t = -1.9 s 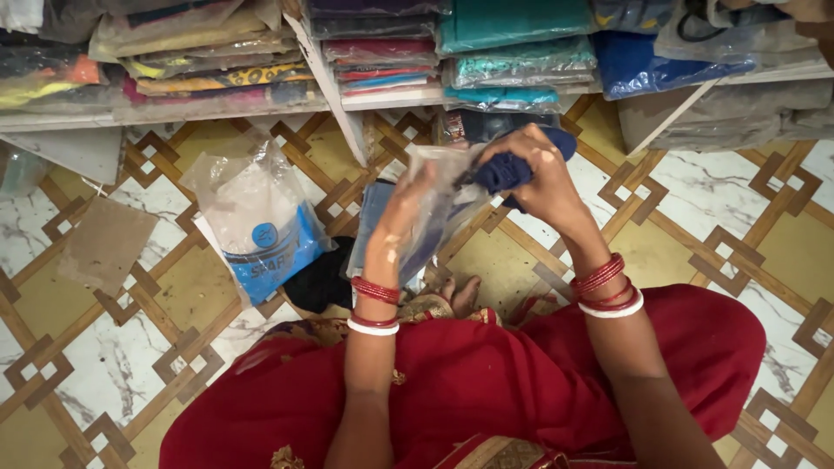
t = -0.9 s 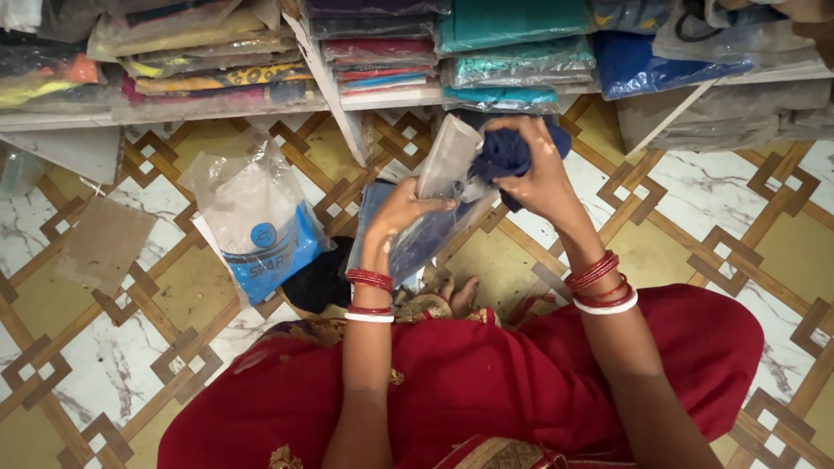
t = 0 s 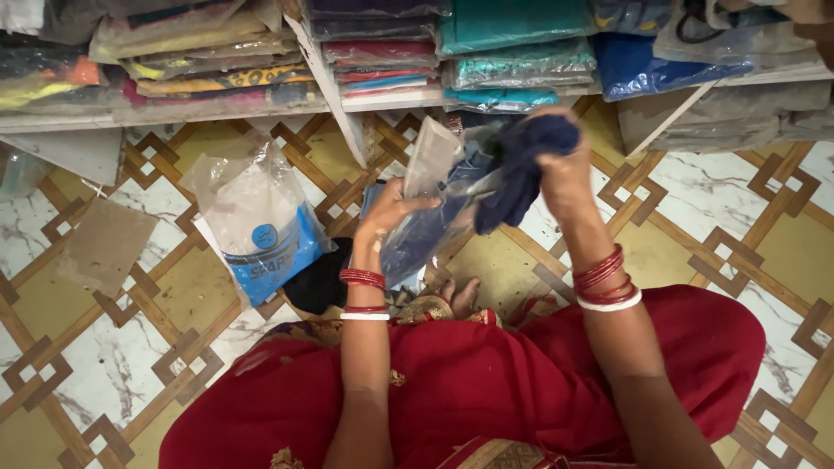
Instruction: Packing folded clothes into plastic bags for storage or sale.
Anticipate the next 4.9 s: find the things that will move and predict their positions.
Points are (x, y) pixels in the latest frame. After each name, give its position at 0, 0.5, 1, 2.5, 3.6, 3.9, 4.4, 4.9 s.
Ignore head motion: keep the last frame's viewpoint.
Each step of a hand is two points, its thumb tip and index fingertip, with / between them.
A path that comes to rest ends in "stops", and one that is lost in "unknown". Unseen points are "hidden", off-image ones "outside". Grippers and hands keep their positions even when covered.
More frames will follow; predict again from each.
clear plastic bag of dark jeans with red label: (443, 206) (453, 175) (454, 176) (380, 140) (430, 144) (446, 139) (447, 133) (434, 131)
navy blue cloth: (524, 163) (601, 119) (501, 155) (523, 174) (499, 154) (491, 157) (482, 173) (482, 187)
left hand: (438, 206)/(432, 184) (420, 177)/(409, 148) (433, 182)/(430, 154) (305, 159)/(321, 139) (405, 162)/(402, 139) (421, 166)/(415, 137) (433, 164)/(432, 145) (412, 163)/(412, 138)
right hand: (529, 156)/(532, 125) (610, 109)/(657, 85) (458, 212)/(454, 166) (505, 169)/(505, 145) (463, 181)/(457, 155) (466, 192)/(454, 168) (451, 214)/(437, 193) (445, 235)/(430, 217)

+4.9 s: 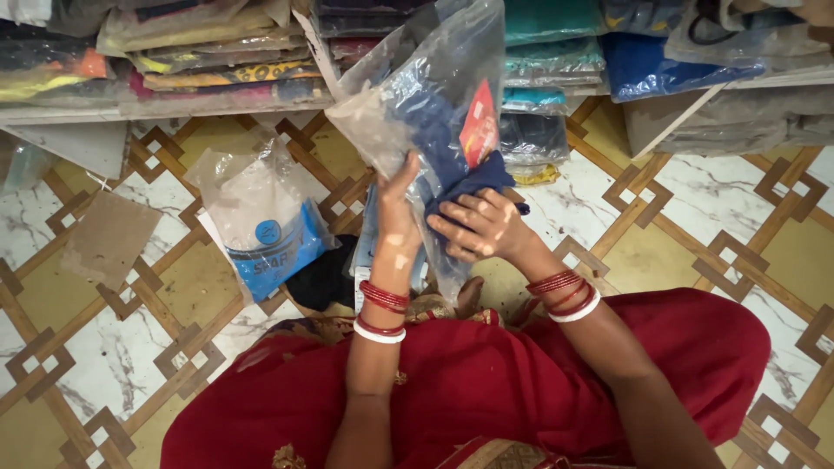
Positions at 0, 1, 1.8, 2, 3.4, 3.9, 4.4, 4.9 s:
clear plastic bag of dark jeans with red label: (437, 128) (420, 138) (350, 141) (331, 144) (327, 142) (326, 146) (349, 141) (462, 155)
navy blue cloth: (485, 185) (494, 162) (480, 183) (471, 183) (477, 215) (473, 243) (498, 191) (532, 184)
left hand: (414, 160)/(414, 135) (370, 170)/(386, 155) (292, 175)/(317, 141) (286, 178)/(313, 141) (273, 177)/(295, 141) (270, 181)/(286, 145) (296, 168)/(313, 135) (409, 169)/(430, 159)
right hand: (446, 233)/(432, 215) (477, 177)/(485, 157) (462, 203)/(459, 186) (472, 190)/(477, 169) (497, 156)/(482, 147) (447, 196)/(452, 183) (485, 155)/(493, 145) (548, 131)/(550, 106)

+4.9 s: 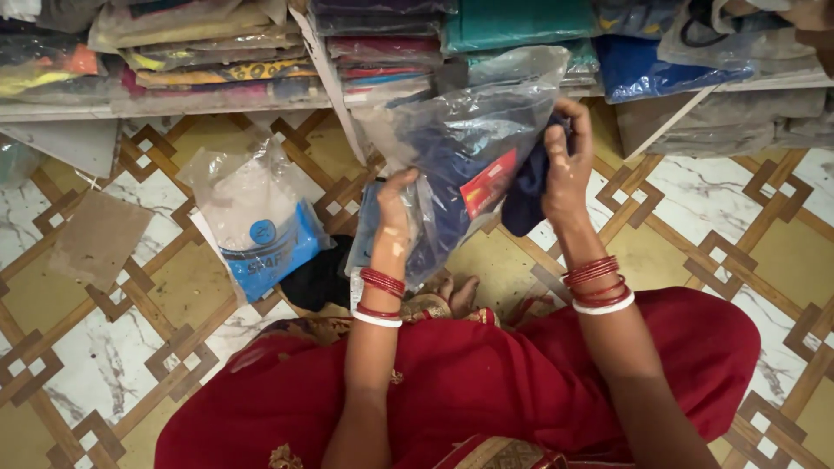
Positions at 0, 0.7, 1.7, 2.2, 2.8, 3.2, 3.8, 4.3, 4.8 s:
clear plastic bag of dark jeans with red label: (463, 156) (500, 147) (558, 115) (546, 119) (534, 131) (531, 134) (552, 120) (576, 126) (573, 167)
navy blue cloth: (532, 185) (580, 192) (599, 189) (598, 190) (592, 192) (588, 191) (586, 189) (569, 187) (560, 178)
left hand: (410, 170)/(431, 161) (427, 161)/(422, 148) (423, 168)/(421, 160) (435, 157)/(431, 148) (431, 155)/(430, 150) (413, 151)/(421, 162) (398, 144)/(415, 147) (452, 194)/(502, 215) (427, 176)/(458, 174)
right hand: (548, 133)/(550, 109) (564, 143)/(574, 138) (647, 117)/(675, 84) (637, 129)/(655, 95) (610, 127)/(625, 101) (614, 131)/(625, 107) (623, 132)/(636, 109) (643, 129)/(633, 120) (608, 129)/(595, 117)

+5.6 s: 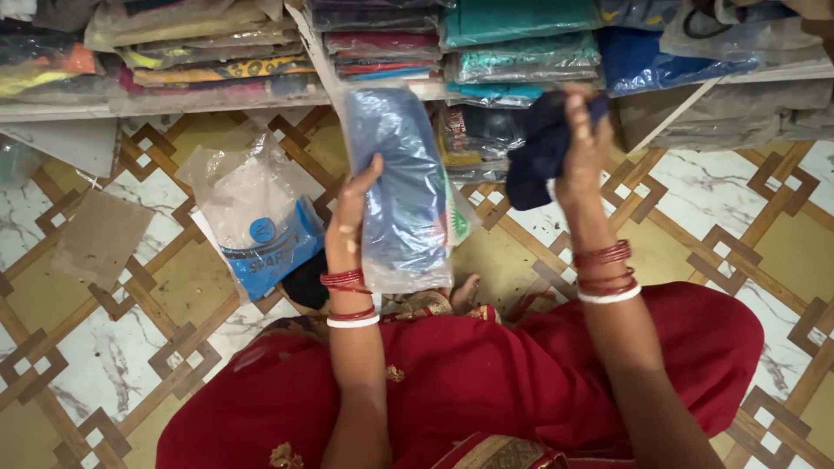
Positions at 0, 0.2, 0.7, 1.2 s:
clear plastic bag of dark jeans with red label: (401, 189) (429, 196) (418, 186) (390, 171)
navy blue cloth: (541, 150) (475, 160) (483, 177) (468, 177)
left hand: (378, 158)/(398, 147) (419, 165)/(426, 150) (377, 149)/(428, 152) (349, 147)/(399, 144)
right hand: (577, 101)/(567, 94) (469, 183)/(472, 138) (484, 156)/(471, 135) (445, 214)/(447, 202)

